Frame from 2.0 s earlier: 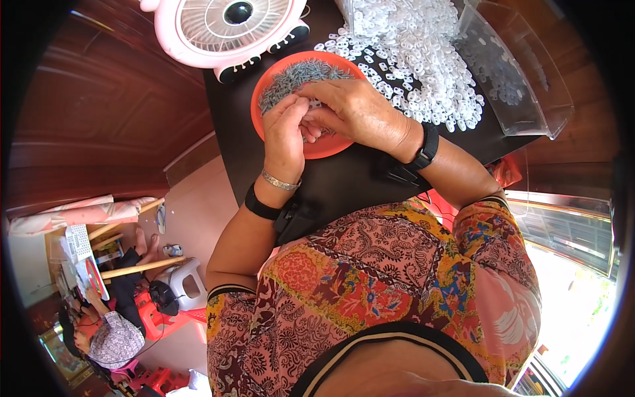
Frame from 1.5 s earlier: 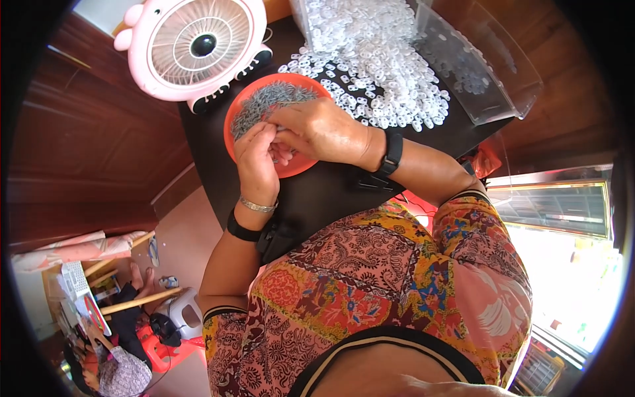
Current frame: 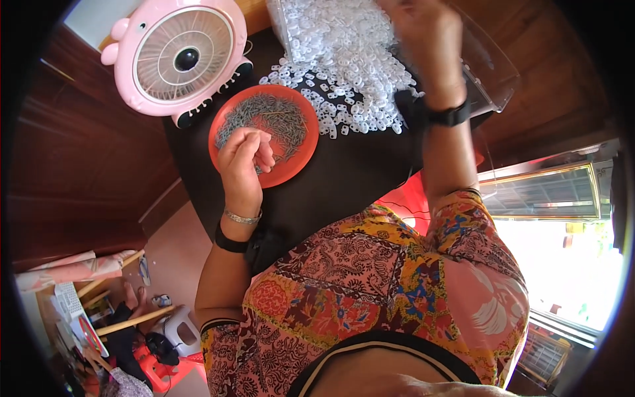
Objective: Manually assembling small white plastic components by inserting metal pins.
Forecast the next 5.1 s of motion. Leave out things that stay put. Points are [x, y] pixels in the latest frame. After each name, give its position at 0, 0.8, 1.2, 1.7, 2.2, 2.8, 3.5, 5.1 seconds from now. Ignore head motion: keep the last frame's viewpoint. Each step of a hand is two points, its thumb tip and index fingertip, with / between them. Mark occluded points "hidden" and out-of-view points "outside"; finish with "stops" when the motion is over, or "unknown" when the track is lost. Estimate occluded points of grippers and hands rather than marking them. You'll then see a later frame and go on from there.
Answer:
left hand: [253, 135]/[266, 139] [257, 133]/[271, 139] [258, 130]/[269, 138] [265, 131]/[274, 137] [261, 133]/[268, 143] [255, 134]/[263, 146] [256, 133]/[264, 142] [264, 135]/[271, 146]
right hand: [383, 2]/outside [335, 92]/[334, 88] [336, 91]/[336, 90] [269, 119]/[266, 117] [270, 133]/[268, 131] [293, 126]/[287, 115] [274, 115]/[283, 118] [274, 117]/[279, 127]

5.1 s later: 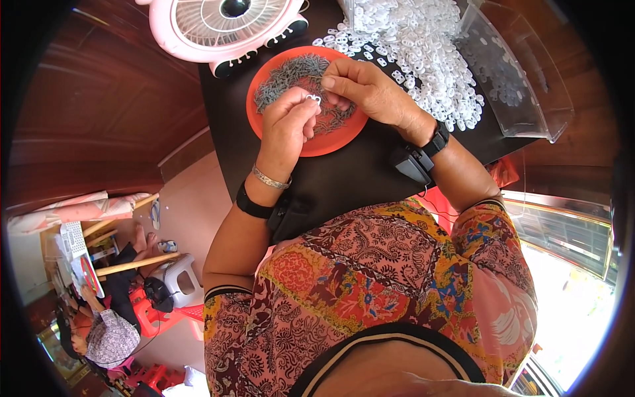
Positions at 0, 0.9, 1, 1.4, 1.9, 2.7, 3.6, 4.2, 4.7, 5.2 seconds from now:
small white plastic ring insert: [315, 99] [320, 106] [320, 107] [322, 108] [318, 104] [311, 98] [313, 97] [297, 93] [301, 94] [288, 91]
left hand: [312, 100]/[317, 113] [318, 109]/[317, 122] [317, 109]/[317, 123] [320, 110]/[318, 124] [317, 108]/[318, 122] [307, 98]/[311, 113] [309, 98]/[314, 112] [294, 95]/[305, 101] [293, 96]/[305, 104] [283, 93]/[297, 98]
right hand: [326, 83]/[329, 95] [325, 94]/[332, 101] [325, 94]/[331, 100] [323, 97]/[331, 101] [319, 98]/[325, 105] [405, 73]/[407, 70] [388, 62]/[386, 58] [305, 81]/[295, 78] [310, 82]/[299, 77] [313, 84]/[308, 83]

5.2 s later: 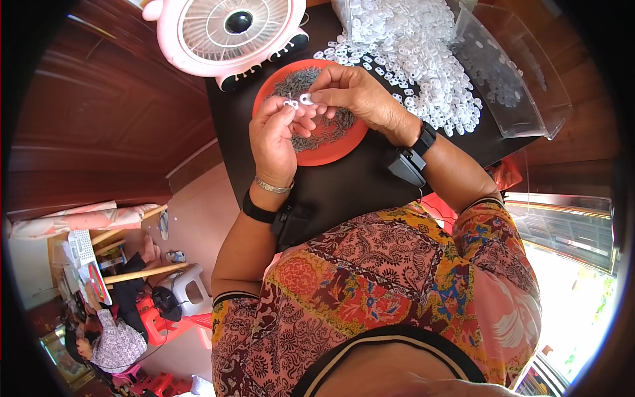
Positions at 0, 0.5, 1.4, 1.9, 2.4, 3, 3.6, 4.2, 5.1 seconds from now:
small white plastic ring insert: [292, 104] [295, 104] [311, 107] [314, 109] hidden hidden hidden hidden hidden
left hand: [287, 106]/[300, 111] [290, 106]/[301, 113] [309, 109]/[314, 122] [309, 108]/[315, 122] [302, 105]/[313, 117] [297, 104]/[311, 115] [298, 104]/[314, 116] [305, 98]/[315, 108] [290, 124]/[298, 133]
right hand: [316, 96]/[310, 96] [312, 110]/[301, 104] [323, 89]/[314, 86] [319, 101]/[310, 98] [316, 117]/[307, 102] [310, 123]/[306, 104] [315, 120]/[313, 110] [515, 23]/[524, 9] [392, 110]/[392, 102]

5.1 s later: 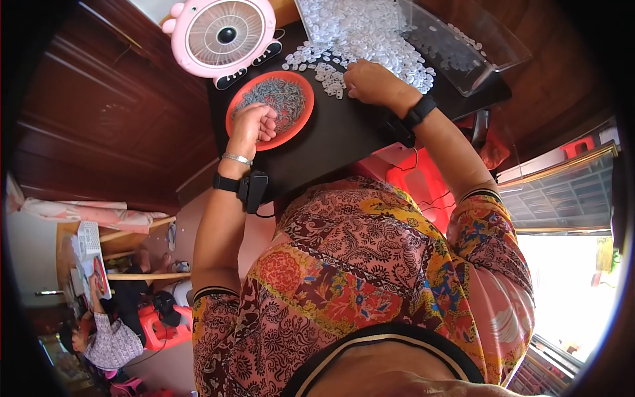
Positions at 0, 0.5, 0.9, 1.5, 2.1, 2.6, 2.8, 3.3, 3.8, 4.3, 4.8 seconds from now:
small white plastic ring insert: hidden hidden hidden [262, 98] [247, 101] [248, 102] [252, 103] [263, 105] [266, 106] [264, 105] [260, 106]
small metal pin: hidden hidden hidden hidden hidden hidden [276, 110] [271, 101] [273, 101] [270, 99] [266, 98]
left hand: [265, 107]/[272, 116] [272, 80]/[282, 82] [287, 95]/[295, 102] [262, 100]/[268, 106] [246, 102]/[252, 108] [246, 102]/[254, 109] [249, 104]/[257, 111] [261, 105]/[269, 112] [263, 108]/[271, 112] [262, 106]/[271, 109] [259, 106]/[266, 110]
right hand: [353, 93]/[353, 86] [339, 89]/[337, 83] [297, 96]/[292, 91] [286, 98]/[277, 91] [291, 113]/[287, 109] [284, 112]/[281, 108] [278, 105]/[279, 104] [277, 98]/[271, 100] [276, 97]/[280, 103] [270, 103]/[272, 109] [270, 94]/[271, 100]

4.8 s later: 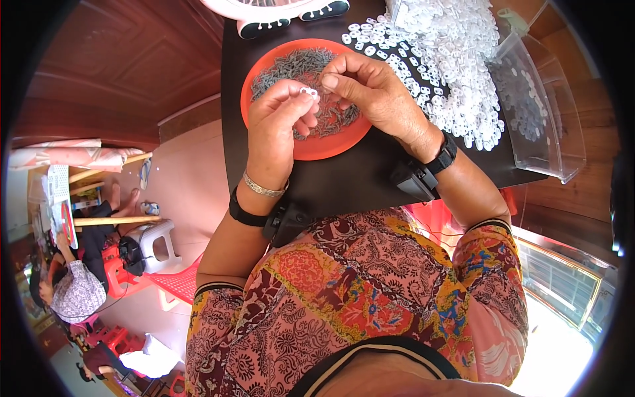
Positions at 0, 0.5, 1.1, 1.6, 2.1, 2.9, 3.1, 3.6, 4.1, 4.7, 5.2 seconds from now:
small white plastic ring insert: [309, 92] [314, 93] [317, 97] [317, 100] [314, 94] [322, 99] [319, 97] [323, 103] [323, 103] hidden hidden
white oval plastic shell: hidden hidden hidden hidden hidden [349, 72] [332, 89] [333, 87] [334, 90] [320, 92] [319, 97]
small metal pin: [319, 81] [314, 88] [316, 89] hidden hidden hidden [323, 92] [327, 97] [327, 97] hidden hidden
left hand: [308, 93]/[314, 100] [312, 95]/[318, 106] [317, 98]/[320, 108] [316, 102]/[321, 114] [314, 95]/[316, 107] [318, 99]/[324, 108] [316, 99]/[322, 109] [320, 103]/[321, 119] [318, 104]/[320, 120] [311, 99]/[319, 110] [309, 92]/[324, 100]
right hand: [328, 80]/[324, 87] [324, 88]/[318, 94] [322, 81]/[319, 91] [319, 90]/[322, 99] [394, 55]/[398, 51] [356, 70]/[344, 64] [338, 86]/[322, 81] [337, 84]/[323, 78] [336, 87]/[324, 82] [328, 108]/[312, 89] [323, 117]/[310, 83]

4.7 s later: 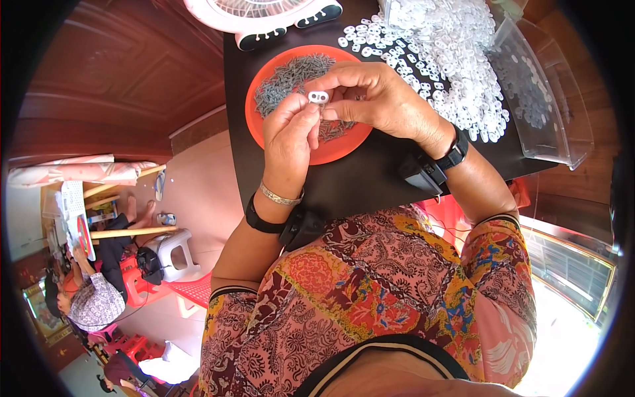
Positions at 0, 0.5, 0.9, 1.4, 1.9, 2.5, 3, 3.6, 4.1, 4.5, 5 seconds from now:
small white plastic ring insert: hidden hidden hidden hidden hidden hidden [322, 84] [298, 96] [293, 94] [297, 96] [308, 101]
left hand: [311, 105]/[320, 115] [308, 99]/[325, 105] [308, 102]/[318, 118] [307, 103]/[319, 121] [309, 105]/[319, 101] [311, 105]/[323, 107] [305, 97]/[320, 104] [295, 97]/[307, 108] [288, 96]/[302, 98] [291, 97]/[302, 102] [304, 102]/[315, 105]
right hand: [328, 113]/[311, 95] [324, 122]/[308, 90] [320, 122]/[315, 99] [321, 117]/[321, 107] [524, 20]/[529, 7] [400, 47]/[398, 43] [330, 83]/[324, 80] [315, 103]/[301, 88] [325, 115]/[324, 109] [321, 83]/[318, 91] [317, 97]/[315, 102]

